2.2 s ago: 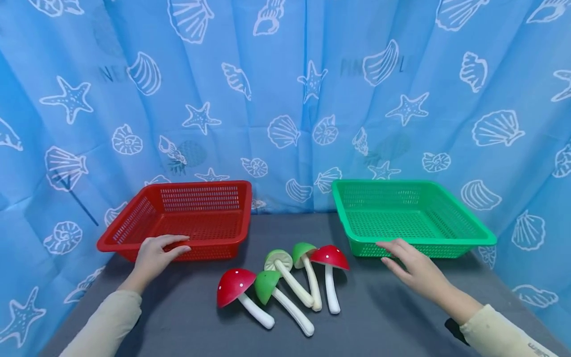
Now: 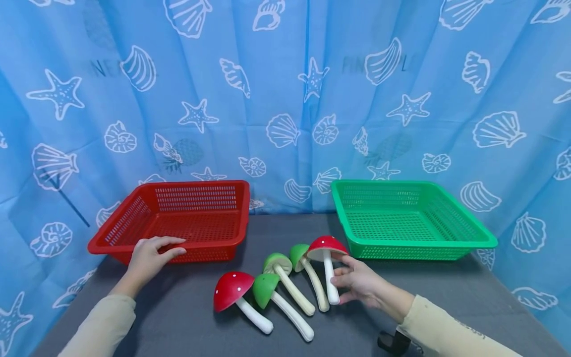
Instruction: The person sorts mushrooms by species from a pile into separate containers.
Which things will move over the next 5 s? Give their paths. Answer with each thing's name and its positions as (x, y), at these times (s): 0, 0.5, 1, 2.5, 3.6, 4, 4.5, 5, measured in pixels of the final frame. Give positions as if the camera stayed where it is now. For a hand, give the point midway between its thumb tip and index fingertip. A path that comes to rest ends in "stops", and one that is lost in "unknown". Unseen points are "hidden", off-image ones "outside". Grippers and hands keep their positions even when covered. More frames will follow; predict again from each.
red-capped toy mushroom: (327, 259) (313, 233) (289, 216) (236, 199) (197, 217) stops
right hand: (336, 270) (319, 242) (297, 225) (241, 205) (297, 213) (313, 223) (311, 238) (307, 240)

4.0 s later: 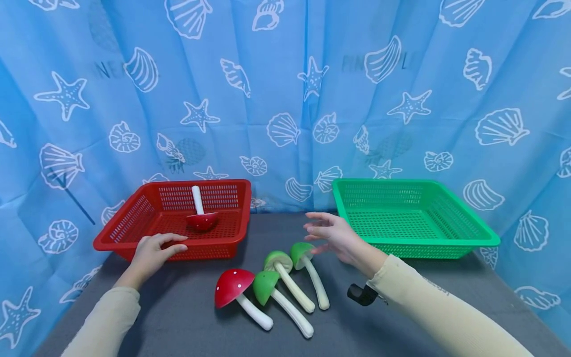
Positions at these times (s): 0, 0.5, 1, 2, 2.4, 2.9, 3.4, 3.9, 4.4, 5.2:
left hand: (192, 242) (192, 242) (191, 241) (190, 241) (191, 243) (192, 244) (212, 225) (241, 230) (284, 253) (313, 266)
right hand: (313, 221) (311, 236) (306, 238) (300, 237) (317, 231) (352, 224) (391, 228) (404, 238) stops

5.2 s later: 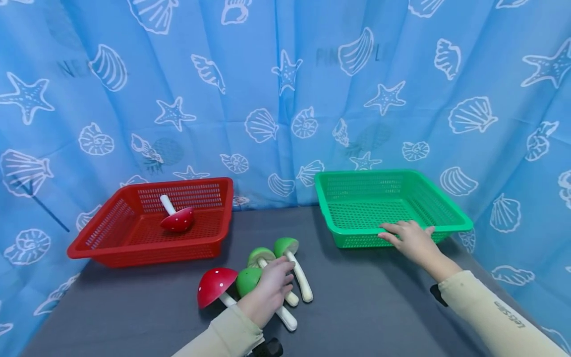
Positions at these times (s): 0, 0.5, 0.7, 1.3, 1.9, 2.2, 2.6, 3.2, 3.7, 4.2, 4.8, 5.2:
small green-capped toy mushroom: (293, 260) (295, 259) (297, 257) (298, 241) (311, 211) (320, 205) (328, 197) (337, 189) (341, 206) stops
left hand: (295, 260) (300, 261) (304, 260) (304, 245) (317, 217) (326, 210) (334, 202) (346, 196) (336, 201) (316, 217) (294, 237) (286, 256)

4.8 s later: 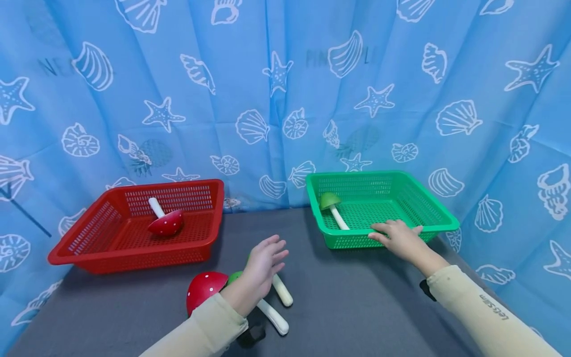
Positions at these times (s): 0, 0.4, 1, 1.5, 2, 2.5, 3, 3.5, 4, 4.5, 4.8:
pale green-capped toy mushroom: (277, 283) (277, 283) (266, 269) (266, 270) (275, 266) (277, 258) (286, 243) (297, 223) (307, 212) (323, 206) (327, 201)
large red-capped toy mushroom: (207, 292) (207, 292) (207, 292) (205, 300) (197, 311) (198, 309) (198, 302) stops
left hand: (286, 239) (277, 258) (269, 266) (276, 269) (280, 268) (284, 261) (290, 245) (302, 228) (311, 218) (326, 211) (330, 206)

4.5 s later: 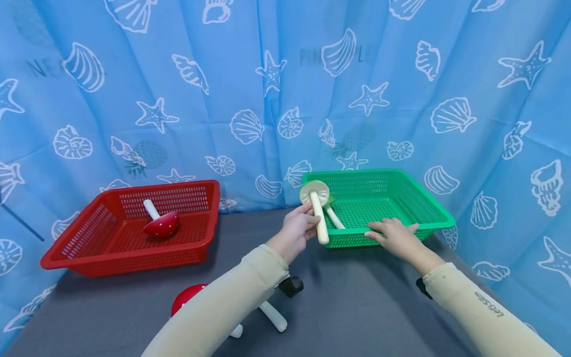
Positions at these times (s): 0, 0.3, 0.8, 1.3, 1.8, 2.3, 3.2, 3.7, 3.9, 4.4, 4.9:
pale green-capped toy mushroom: (318, 205) (322, 201) (323, 194) (336, 192) (344, 207) stops
left hand: (321, 210) (326, 205) (330, 195) (341, 197) (332, 200) (310, 209) (282, 232) (271, 241) (265, 238) (268, 261) (260, 296)

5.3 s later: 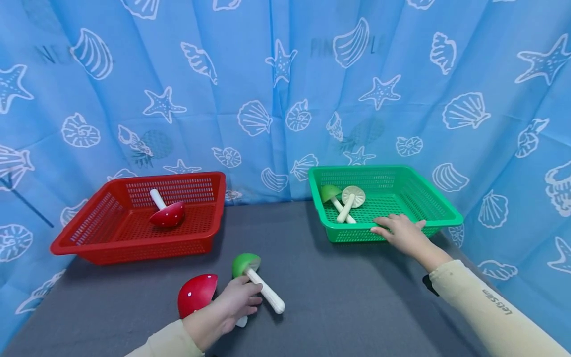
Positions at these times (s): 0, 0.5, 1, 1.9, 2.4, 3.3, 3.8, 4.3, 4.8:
green-capped toy mushroom: (253, 277) (260, 274) (264, 257) (303, 222) (326, 206) (345, 190) (386, 218) stops
left hand: (261, 285) (265, 278) (269, 259) (306, 225) (327, 210) (346, 190) (325, 189) (289, 197) (231, 208)
right hand: (377, 227) (377, 226) (377, 226) (378, 226) (379, 227) (378, 227) (379, 227) (374, 225) (344, 215)

